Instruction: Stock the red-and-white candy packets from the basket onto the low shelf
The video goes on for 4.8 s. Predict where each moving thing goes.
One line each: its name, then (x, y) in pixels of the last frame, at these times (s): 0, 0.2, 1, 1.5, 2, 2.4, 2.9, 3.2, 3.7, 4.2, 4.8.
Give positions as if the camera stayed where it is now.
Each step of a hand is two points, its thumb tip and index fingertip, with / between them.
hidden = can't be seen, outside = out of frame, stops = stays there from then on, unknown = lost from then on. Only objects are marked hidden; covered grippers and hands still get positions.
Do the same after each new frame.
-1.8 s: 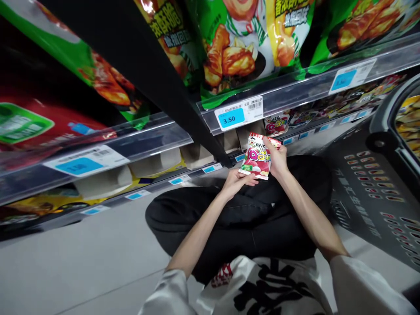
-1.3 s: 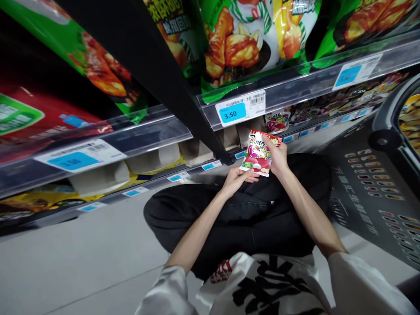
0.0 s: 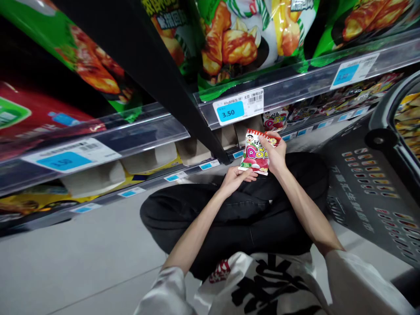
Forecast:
red-and-white candy packet: (258, 152) (258, 152) (255, 154) (249, 164) (247, 169) (245, 160) (258, 153) (259, 154) (259, 156) (257, 154) (254, 153)
left hand: (254, 169)/(255, 172) (254, 169)/(255, 173) (253, 168)/(254, 169) (246, 164)/(243, 162) (243, 165)/(238, 160) (247, 163)/(247, 163) (255, 171)/(257, 176) (256, 173)/(258, 179) (256, 176)/(256, 183) (254, 173)/(254, 181) (250, 175)/(251, 174)
right hand: (260, 137)/(266, 135) (259, 137)/(265, 132) (257, 141)/(258, 140) (251, 168)/(255, 170) (250, 174)/(254, 175) (249, 158)/(252, 156) (263, 136)/(266, 134) (263, 136)/(267, 134) (263, 138)/(268, 133) (264, 135)/(266, 134) (266, 134)/(247, 134)

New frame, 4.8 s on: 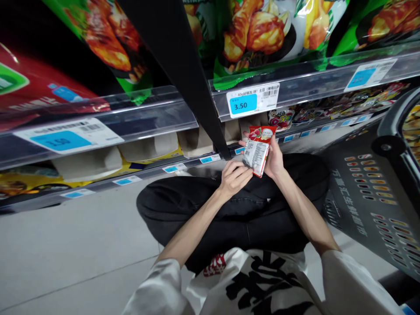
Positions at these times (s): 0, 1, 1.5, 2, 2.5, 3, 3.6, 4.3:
left hand: (252, 172)/(253, 171) (252, 178)/(261, 179) (254, 180)/(262, 182) (254, 182)/(263, 185) (251, 179)/(261, 180) stops
right hand: (272, 132)/(253, 130) (278, 132)/(251, 131) (280, 131)/(253, 130) (282, 129)/(252, 128) (274, 133)/(243, 138) stops

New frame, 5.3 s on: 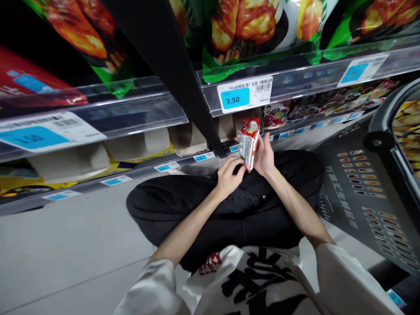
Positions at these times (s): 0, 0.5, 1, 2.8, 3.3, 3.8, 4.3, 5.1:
red-and-white candy packet: (249, 144) (244, 137) (246, 145) (298, 114) (277, 114) (276, 117) (279, 118) (275, 117)
left hand: (244, 165)/(245, 164) (236, 153)/(234, 152) (239, 160)/(238, 164) unknown
right hand: (266, 131)/(245, 129) (253, 136)/(264, 124) (238, 152)/(242, 138) (282, 119)/(301, 114) (270, 117)/(286, 102) (274, 123)/(286, 112) (285, 125)/(284, 122) (264, 143)/(265, 139)

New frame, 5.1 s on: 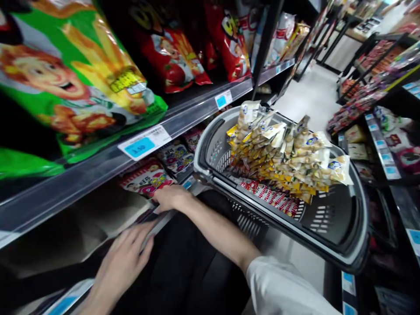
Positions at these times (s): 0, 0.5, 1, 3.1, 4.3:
left hand: (151, 238)/(160, 222) (127, 280)/(143, 272) (131, 295)/(146, 271) (124, 294)/(140, 272) outside/(132, 280)
right hand: (155, 211)/(159, 204) (147, 210)/(148, 201) outside unknown

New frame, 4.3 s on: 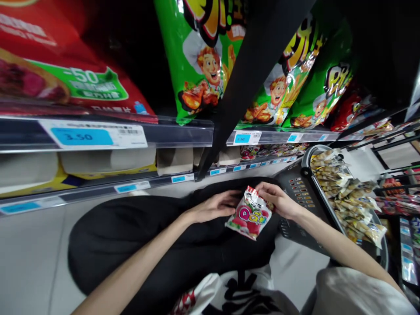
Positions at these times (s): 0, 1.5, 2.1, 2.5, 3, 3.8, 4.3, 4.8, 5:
red-and-white candy packet: (250, 214) (232, 179) (229, 182) (226, 174) (222, 168) stops
left hand: (235, 212)/(241, 195) (231, 197)/(224, 190) (231, 200)/(228, 199) (229, 191)/(226, 188) (224, 185)/(221, 182) (224, 183)/(215, 177) stops
right hand: (258, 189)/(257, 193) (240, 167)/(235, 170) (237, 163)/(235, 171) (230, 168)/(226, 170) (222, 178)/(223, 173) (222, 186)/(221, 171) (220, 187)/(221, 172) (220, 183)/(222, 172) (221, 183)/(223, 172)

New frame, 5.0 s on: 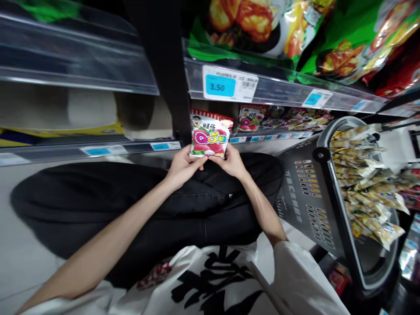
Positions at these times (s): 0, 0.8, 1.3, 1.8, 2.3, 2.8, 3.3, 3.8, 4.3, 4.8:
red-and-white candy packet: (210, 135) (212, 136) (212, 136) (213, 135) (213, 135) (216, 133) (216, 134) (217, 132) (217, 134) (220, 135)
left hand: (211, 159)/(205, 151) (210, 159)/(206, 149) (210, 160)/(204, 151) (210, 159)/(206, 150) (210, 158)/(204, 151) (210, 157)/(204, 148) (210, 158)/(202, 148) (208, 154)/(205, 146) (209, 155)/(204, 146) (205, 150)/(204, 151)
right hand: (208, 157)/(214, 144) (208, 161)/(212, 147) (207, 162)/(211, 150) (209, 161)/(213, 148) (210, 160)/(214, 147) (211, 158)/(217, 145) (211, 158)/(217, 145) (212, 154)/(220, 145) (211, 156)/(219, 146) (213, 155)/(221, 149)

